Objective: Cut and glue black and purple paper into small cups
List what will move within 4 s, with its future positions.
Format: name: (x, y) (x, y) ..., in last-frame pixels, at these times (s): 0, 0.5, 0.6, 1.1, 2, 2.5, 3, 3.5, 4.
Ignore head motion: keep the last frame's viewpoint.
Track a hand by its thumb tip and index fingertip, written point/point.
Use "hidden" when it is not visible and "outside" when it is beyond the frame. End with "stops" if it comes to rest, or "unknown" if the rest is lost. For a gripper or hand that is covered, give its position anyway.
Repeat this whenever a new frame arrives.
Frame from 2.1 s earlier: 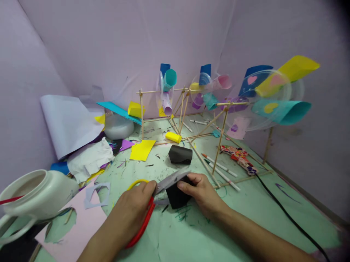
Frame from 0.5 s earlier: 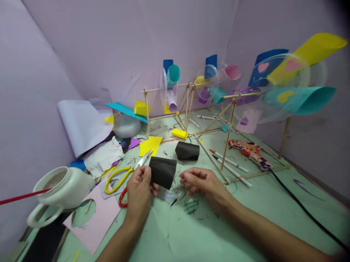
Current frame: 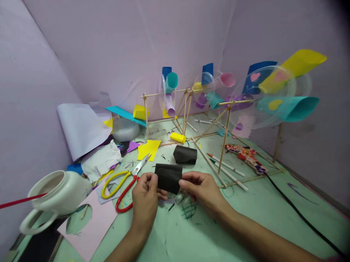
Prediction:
black paper tube: (168, 178) (177, 183) (176, 186) (174, 193) (175, 199) (166, 229) (170, 258) (171, 203) (172, 195)
left hand: (159, 173)/(158, 178) (168, 191)/(162, 163) (168, 198)/(166, 166) (176, 213)/(175, 174) (166, 180)/(178, 179) (177, 190)/(174, 203) (187, 205)/(185, 216) (160, 181)/(172, 182) (178, 202)/(174, 181)
right hand: (178, 181)/(179, 178) (179, 180)/(180, 187) (178, 182)/(180, 189) (178, 187)/(180, 193) (179, 191)/(171, 197) (176, 233)/(172, 240) outside (174, 208)/(173, 208) (182, 188)/(181, 191)

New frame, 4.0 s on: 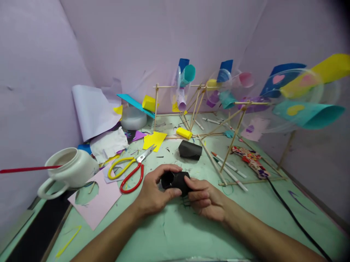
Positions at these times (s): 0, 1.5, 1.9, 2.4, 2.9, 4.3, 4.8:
black paper tube: (176, 183) (182, 173) (173, 170) (177, 180) (180, 185) (176, 183) (178, 187)
left hand: (181, 189)/(180, 171) (172, 172)/(171, 171) (166, 170)/(166, 174) (177, 177)/(175, 176) (180, 181)/(173, 189) (176, 181)/(176, 179) (175, 181)/(177, 186)
right hand: (187, 178)/(185, 181) (183, 170)/(187, 171) (182, 180)/(187, 159) (181, 180)/(181, 178) (183, 179)/(183, 182) (179, 188)/(176, 171) (181, 181)/(178, 179)

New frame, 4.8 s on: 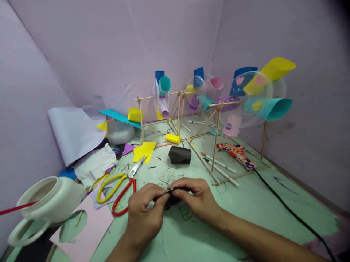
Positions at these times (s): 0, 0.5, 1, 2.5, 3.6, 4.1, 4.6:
scissors with red and yellow handles: (127, 178) (127, 178) (127, 178) (127, 178) (128, 178) (138, 189) (157, 194)
black paper tube: (170, 199) (171, 201) (166, 192) (173, 202) (175, 197) (177, 193) (181, 188)
left hand: (166, 193)/(169, 197) (166, 192)/(167, 201) (161, 183)/(161, 187) (168, 193)/(169, 203) (123, 192)/(126, 184) (146, 191)/(142, 176) (159, 195)/(160, 186)
right hand: (173, 191)/(169, 190) (174, 189)/(173, 191) (170, 194)/(166, 181) (173, 190)/(173, 190) (174, 188)/(175, 183) (176, 183)/(178, 179) (179, 179)/(182, 178)

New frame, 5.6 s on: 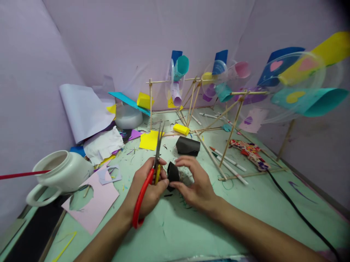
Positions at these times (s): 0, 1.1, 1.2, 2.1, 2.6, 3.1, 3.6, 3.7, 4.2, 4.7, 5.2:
scissors with red and yellow handles: (154, 166) hidden hidden (164, 184) stops
black paper tube: (173, 173) (196, 174) (199, 171) stops
right hand: (172, 181)/(175, 165) (185, 176)/(185, 170) (186, 176)/(186, 170) (185, 179)/(185, 175) stops

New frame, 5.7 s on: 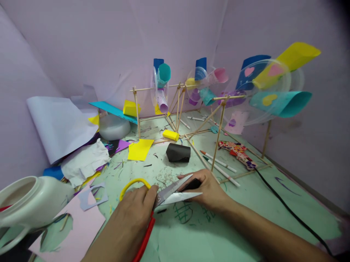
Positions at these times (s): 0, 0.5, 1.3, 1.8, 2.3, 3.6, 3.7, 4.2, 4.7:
scissors with red and yellow handles: (154, 203) (128, 188) (117, 178) stops
black paper tube: (191, 185) (187, 185) (181, 189) (165, 191) (172, 188) (173, 187) (172, 187) (165, 191) (140, 169)
left hand: (142, 210)/(159, 190) (127, 191)/(134, 182) (172, 207)/(170, 178) (157, 199)/(166, 187) (159, 193)/(164, 184) unknown
right hand: (177, 199)/(175, 191) (176, 191)/(175, 182) (183, 168)/(167, 169) (178, 199)/(166, 168) (174, 188)/(172, 179) (171, 195)/(165, 184) (171, 196)/(166, 187) (173, 194)/(174, 194) (186, 159)/(191, 145)

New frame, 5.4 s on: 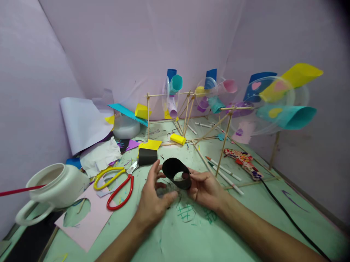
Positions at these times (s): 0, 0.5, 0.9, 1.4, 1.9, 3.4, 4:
black paper tube with pointed end: (177, 173) (171, 177) (177, 188) (172, 204) (166, 205) (116, 154) (122, 156)
left hand: (173, 189)/(158, 161) (166, 181)/(161, 173) (173, 186)/(174, 187) (172, 188)/(170, 194) (166, 187)/(163, 188) (112, 160)/(107, 157) (117, 162)/(113, 158)
right hand: (189, 177)/(183, 167) (180, 180)/(176, 170) (177, 191)/(174, 171) (180, 192)/(169, 187) (181, 191)/(174, 188) (174, 157)/(172, 154) (158, 154)/(160, 150)

